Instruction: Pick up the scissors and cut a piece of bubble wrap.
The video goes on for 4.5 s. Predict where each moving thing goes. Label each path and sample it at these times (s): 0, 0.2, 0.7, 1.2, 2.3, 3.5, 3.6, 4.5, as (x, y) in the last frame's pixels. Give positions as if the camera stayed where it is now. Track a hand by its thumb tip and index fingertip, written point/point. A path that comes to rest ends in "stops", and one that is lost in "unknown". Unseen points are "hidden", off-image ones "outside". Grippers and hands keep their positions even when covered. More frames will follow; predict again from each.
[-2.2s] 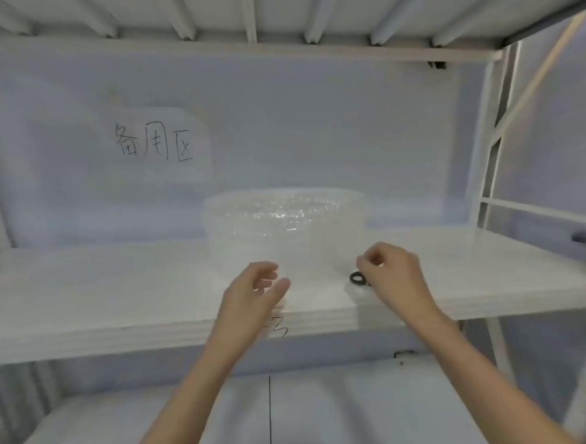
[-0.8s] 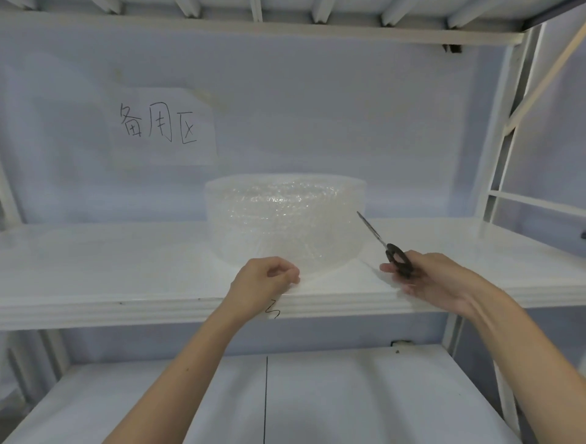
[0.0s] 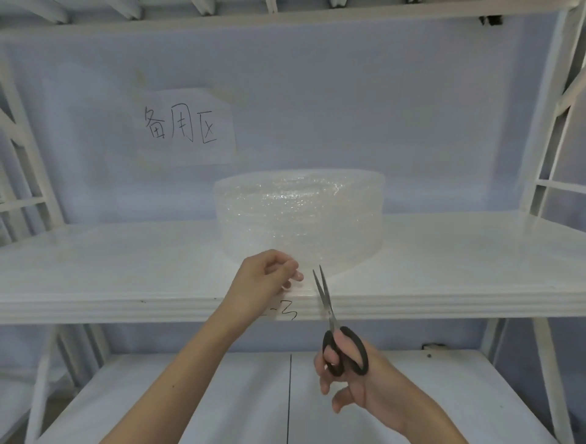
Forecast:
black-handled scissors: (334, 325) (311, 336) (278, 325) (271, 314) (268, 313) (267, 293) (264, 289) (268, 300)
left hand: (293, 262)/(297, 269) (275, 270)/(279, 277) (253, 279)/(257, 286) (254, 286)/(257, 291) (253, 263)/(256, 281) (260, 269)/(263, 288) (260, 269)/(263, 287) (249, 251)/(255, 272)
right hand: (326, 335)/(335, 367) (302, 344)/(315, 380) (267, 330)/(278, 365) (263, 322)/(276, 352) (253, 323)/(266, 349) (253, 297)/(257, 326) (254, 291)/(254, 323) (252, 307)/(265, 334)

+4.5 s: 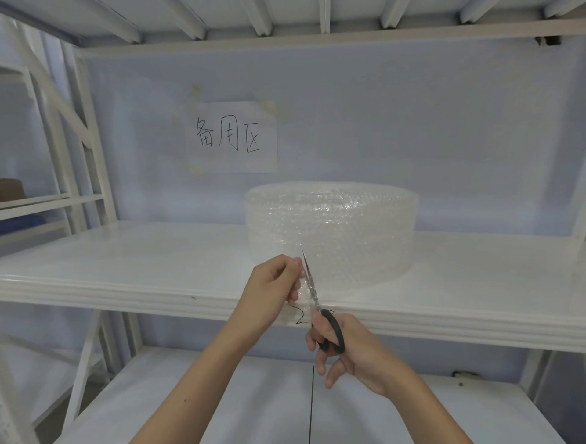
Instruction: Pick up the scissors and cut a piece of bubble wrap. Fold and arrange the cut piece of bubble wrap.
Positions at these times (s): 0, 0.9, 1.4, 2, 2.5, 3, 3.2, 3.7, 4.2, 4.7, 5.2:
black-handled scissors: (319, 308) (317, 279) (316, 268) (324, 236) (428, 245) (426, 257) (424, 269) (425, 271) stops
small piece of bubble wrap: (302, 291) (306, 308) (306, 310) (303, 323) (310, 312) (313, 299) (308, 295) (280, 283) (268, 279) (270, 280) (274, 279)
left hand: (298, 259)/(303, 280) (308, 277)/(317, 296) (308, 277)/(312, 299) (302, 288)/(305, 314) (304, 287)/(313, 304) (310, 281)/(318, 300) (311, 278)/(322, 281) (284, 267)/(277, 268) (272, 261)/(269, 262) (276, 262)/(274, 259) (271, 263)/(279, 249)
right hand: (304, 313)/(313, 340) (303, 281)/(299, 314) (302, 269)/(320, 304) (303, 251)/(305, 262) (414, 243)/(414, 278) (426, 264)/(433, 278) (432, 271)/(437, 278) (377, 234)/(393, 263) (269, 267)/(267, 289) (268, 283)/(268, 290) (274, 299)/(276, 295)

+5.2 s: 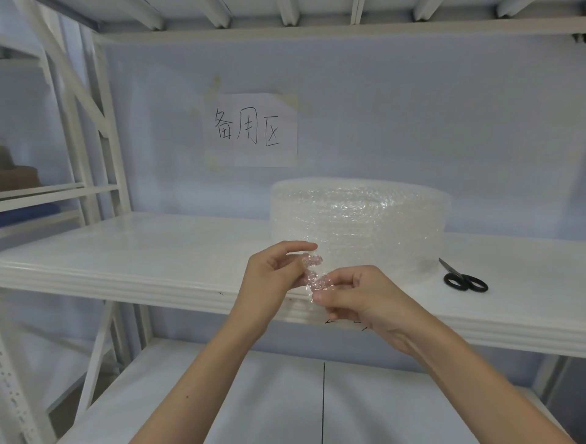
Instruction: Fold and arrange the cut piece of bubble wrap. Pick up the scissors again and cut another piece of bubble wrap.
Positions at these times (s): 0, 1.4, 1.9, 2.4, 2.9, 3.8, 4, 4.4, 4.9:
black-handled scissors: (460, 276) (460, 276) (460, 276) (460, 276) (460, 276) (460, 276) (460, 276) (460, 276) (472, 283)
small piece of bubble wrap: (314, 278) (320, 280) (319, 276) (285, 265) (233, 257) (207, 256) stops
left hand: (307, 261)/(317, 247) (311, 264)/(325, 248) (306, 264)/(321, 249) (273, 262)/(282, 282) (227, 265)/(231, 277) (188, 247)/(208, 275) (244, 245)/(261, 272) (354, 265)/(352, 278) (351, 281)/(357, 285)
right hand: (312, 298)/(311, 294) (330, 283)/(317, 287) (313, 284)/(311, 287) (282, 258)/(277, 258) (230, 238)/(230, 241) (230, 240)/(225, 246) (295, 249)/(289, 260) (462, 268)/(478, 286) (479, 290)/(495, 289)

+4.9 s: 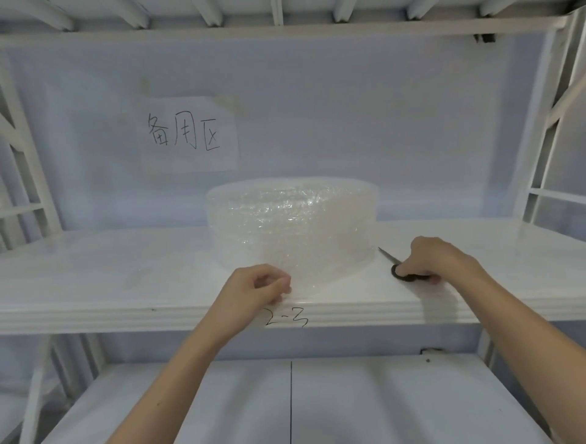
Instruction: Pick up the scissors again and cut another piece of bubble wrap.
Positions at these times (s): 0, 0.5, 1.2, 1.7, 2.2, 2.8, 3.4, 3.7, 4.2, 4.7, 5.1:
black-handled scissors: (400, 267) (426, 284) (319, 345) (305, 320) (305, 312) (308, 306) (300, 293) (299, 293) (309, 306) (298, 277) (294, 270)
left hand: (284, 279)/(290, 283) (280, 287)/(286, 294) (282, 288)/(285, 296) (283, 292)/(288, 298) (293, 296)/(294, 304) (288, 275)/(291, 289) (288, 276)/(292, 289) (275, 241)/(281, 265) (284, 257)/(289, 276) (288, 266)/(294, 288) (287, 275)/(294, 291)
right hand: (406, 273)/(419, 270) (425, 291)/(456, 294) (315, 348)/(325, 386) (294, 331)/(308, 356) (294, 320)/(303, 350) (297, 312)/(311, 340) (290, 300)/(298, 328) (288, 304)/(301, 329) (297, 316)/(305, 342) (284, 282)/(292, 317) (278, 274)/(297, 310)

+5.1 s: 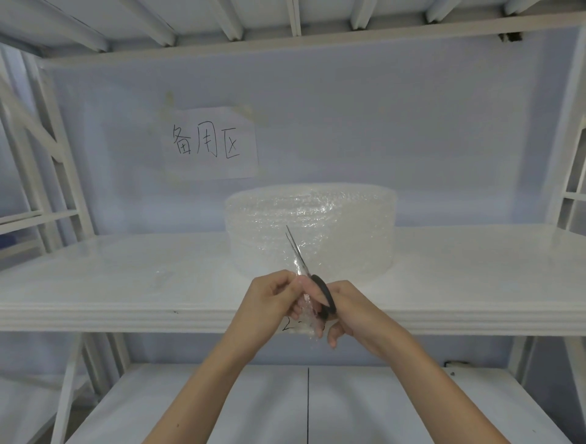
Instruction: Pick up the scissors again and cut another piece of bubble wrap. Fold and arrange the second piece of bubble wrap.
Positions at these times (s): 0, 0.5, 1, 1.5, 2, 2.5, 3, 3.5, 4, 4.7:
black-handled scissors: (310, 276) (333, 253) (410, 244) (395, 278) (406, 274) stops
small piece of bubble wrap: (304, 302) (296, 296) (288, 276) (289, 269) (270, 274) (269, 280) (274, 281) (276, 281) (256, 274) (189, 276)
left hand: (304, 280)/(311, 297) (291, 279)/(303, 291) (284, 261)/(290, 263) (294, 260)/(301, 263) (269, 258)/(275, 257) (265, 272)/(272, 256) (265, 277)/(275, 259) (263, 282)/(278, 267) (246, 283)/(245, 273) (170, 284)/(169, 283)
right hand: (294, 280)/(314, 316) (311, 262)/(313, 284) (390, 250)/(406, 280) (402, 250)/(414, 264) (277, 275)/(276, 279) (270, 272)/(268, 276) (275, 263)/(270, 268) (276, 256)/(272, 265) (257, 252)/(254, 258) (187, 265)/(188, 257)

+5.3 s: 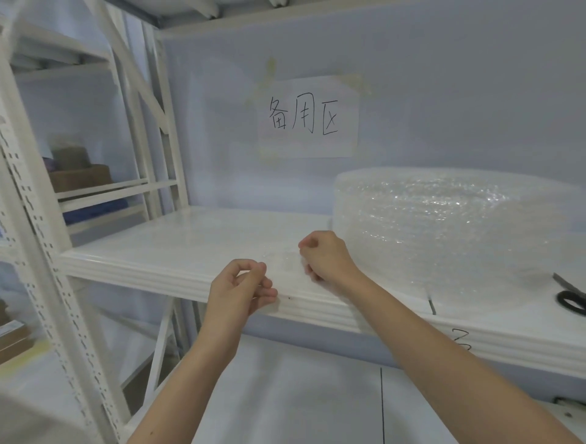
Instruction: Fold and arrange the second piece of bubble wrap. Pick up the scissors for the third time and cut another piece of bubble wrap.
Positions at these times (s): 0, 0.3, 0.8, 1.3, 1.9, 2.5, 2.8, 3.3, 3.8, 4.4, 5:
black-handled scissors: (573, 294) (573, 294) (573, 294) outside (583, 361) (530, 401) (534, 401) (501, 345) (501, 336) (500, 337) (498, 320)
left hand: (262, 265)/(264, 271) (315, 271)/(318, 270) (452, 272)/(445, 281) (484, 307)/(490, 319) (484, 317)/(480, 312) (472, 312)/(472, 321) (471, 306)/(469, 313) (479, 309)/(484, 318) (496, 332)/(492, 339) (481, 267)/(478, 288) (481, 274)/(492, 300)
right hand: (311, 252)/(301, 255) (363, 284)/(362, 302) outside outside outside (562, 417)/outside (567, 420)/outside (528, 358)/(531, 395) (519, 346)/(520, 386) (504, 347)/(534, 390) (512, 331)/(528, 370)

